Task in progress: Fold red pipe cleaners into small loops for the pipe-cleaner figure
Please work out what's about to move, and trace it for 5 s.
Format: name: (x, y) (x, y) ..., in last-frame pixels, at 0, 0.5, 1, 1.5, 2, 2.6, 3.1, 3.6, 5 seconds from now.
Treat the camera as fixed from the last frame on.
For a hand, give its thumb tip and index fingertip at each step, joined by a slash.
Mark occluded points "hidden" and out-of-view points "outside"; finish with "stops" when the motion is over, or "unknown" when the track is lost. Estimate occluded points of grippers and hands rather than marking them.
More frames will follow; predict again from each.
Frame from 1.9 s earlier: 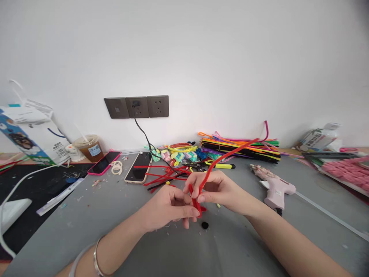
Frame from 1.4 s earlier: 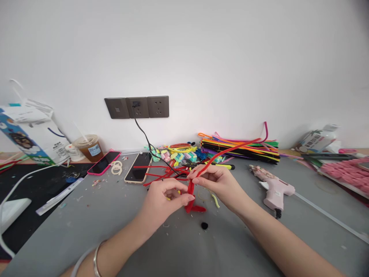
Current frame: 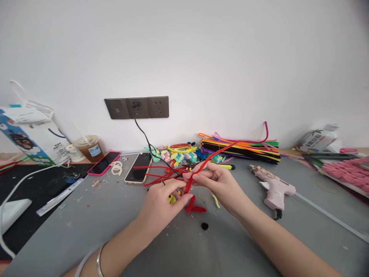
red pipe cleaner: (205, 163) (206, 166) (206, 214) (215, 206) (209, 185) (196, 190) (203, 176) (199, 175) (200, 201)
left hand: (188, 192)/(188, 189) (183, 186)/(188, 183) (187, 182)/(186, 191) (187, 182)/(186, 188) (192, 188)/(190, 195) (202, 221)/(199, 227) (196, 191)/(198, 198) (197, 199)/(190, 202) (188, 181)/(187, 189)
right hand: (192, 174)/(191, 173) (195, 172)/(196, 173) (195, 187)/(190, 197) (190, 191)/(188, 195) (190, 195)/(192, 199) (194, 207)/(196, 202) (191, 184)/(199, 180) (190, 179)/(190, 180) (195, 190)/(188, 196)

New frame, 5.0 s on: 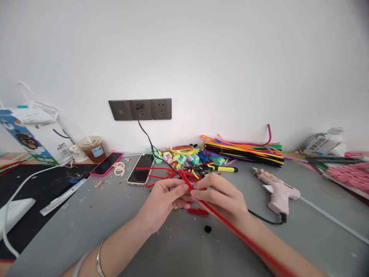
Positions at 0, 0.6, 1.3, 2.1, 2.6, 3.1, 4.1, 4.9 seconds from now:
red pipe cleaner: (204, 203) (205, 205) (207, 199) (207, 208) (201, 194) (202, 185) (199, 179) (200, 190)
left hand: (192, 183)/(190, 191) (191, 186)/(190, 189) (192, 186)/(190, 189) (204, 217)/(196, 202) (195, 197)/(194, 190) (191, 186)/(182, 190) (192, 191)/(193, 189) (196, 195)/(200, 205)
right hand: (199, 192)/(192, 199) (194, 195)/(199, 205) (193, 194)/(202, 203) (206, 216)/(208, 211) (202, 192)/(205, 194) (201, 182)/(206, 187) (195, 176)/(198, 180) (200, 189)/(202, 190)

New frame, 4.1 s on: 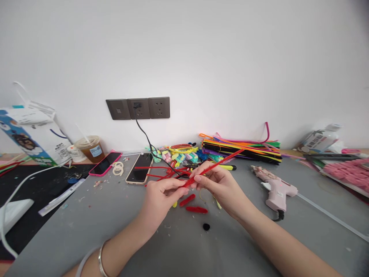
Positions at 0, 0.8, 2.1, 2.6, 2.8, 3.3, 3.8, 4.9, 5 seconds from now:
red pipe cleaner: (197, 177) (198, 189) (194, 183) (194, 184) (193, 188) (192, 190) stops
left hand: (191, 190)/(191, 187) (194, 193)/(198, 203) (194, 190)/(190, 193) (187, 189)/(190, 196) (187, 186)/(188, 189) (190, 186)/(189, 192) (192, 186)/(190, 194) (204, 206)/(206, 209) (202, 203)/(204, 208)
right hand: (193, 175)/(196, 179) (197, 188)/(200, 189) (189, 186)/(193, 187) (191, 183)/(191, 189) (192, 186)/(193, 190) (194, 189)/(190, 193) (190, 193)/(193, 197) (192, 192)/(193, 192) (191, 190)/(192, 190)

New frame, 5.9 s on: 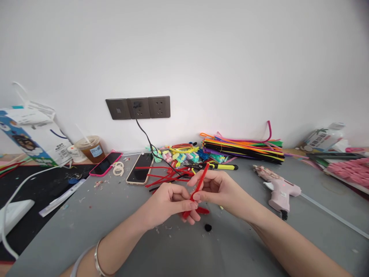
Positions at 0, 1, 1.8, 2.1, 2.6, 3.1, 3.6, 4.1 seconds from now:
red pipe cleaner: (196, 191) (192, 182) (185, 184) (193, 194) (196, 199) (189, 183) (189, 183) (192, 183)
left hand: (199, 202)/(192, 208) (190, 186)/(188, 183) (188, 182)/(188, 181) (199, 200)/(195, 194) (205, 211)/(193, 198) (192, 189)/(189, 194) (188, 189)/(181, 196) (185, 188)/(180, 197)
right hand: (191, 194)/(190, 187) (196, 181)/(197, 184) (195, 190)/(190, 192) (196, 190)/(200, 195) (194, 190)/(198, 193) (193, 180)/(197, 182) (192, 179)/(198, 181) (191, 186)/(194, 179)

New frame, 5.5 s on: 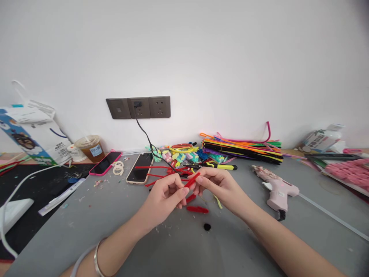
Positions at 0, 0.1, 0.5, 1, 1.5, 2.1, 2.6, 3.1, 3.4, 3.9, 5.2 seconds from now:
red pipe cleaner: (191, 181) (192, 181) (189, 181) (187, 195) (190, 198) (190, 200) (187, 193) (189, 201) (187, 203) (185, 192) (196, 204)
left hand: (190, 188)/(181, 197) (188, 187)/(181, 197) (184, 187)/(179, 197) (192, 183)/(187, 191) (196, 195)/(185, 197) (196, 201)/(187, 204) (192, 187)/(185, 194) (195, 195)/(186, 201) (195, 196)/(185, 202) (191, 187)/(175, 188) (179, 178)/(179, 186)
right hand: (193, 178)/(191, 184) (192, 179)/(189, 175) (194, 175)/(194, 178) (191, 182)/(189, 185) (193, 185)/(194, 186) (194, 189)/(198, 187) (193, 187)/(191, 180) (193, 192)/(190, 186) (193, 193)/(191, 192) (192, 188)/(189, 182) (203, 198)/(198, 198)

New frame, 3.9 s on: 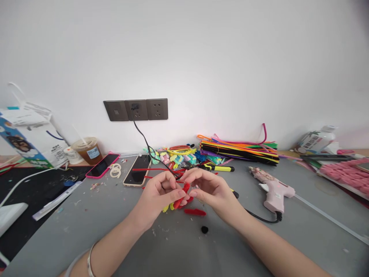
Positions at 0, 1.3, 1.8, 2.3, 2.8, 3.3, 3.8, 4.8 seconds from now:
red pipe cleaner: (182, 195) (194, 206) stops
left hand: (188, 189)/(172, 191) (176, 181)/(176, 188) (161, 169)/(162, 182) (156, 165)/(156, 183) (159, 167)/(158, 186) (161, 171)/(163, 188) (166, 182)/(170, 180) (161, 171)/(170, 168)
right hand: (189, 191)/(185, 185) (200, 201)/(196, 200) (198, 179)/(200, 188) (202, 176)/(201, 179) (194, 176)/(193, 182) (192, 178)/(191, 184) (189, 184)/(188, 190) (192, 180)/(188, 178)

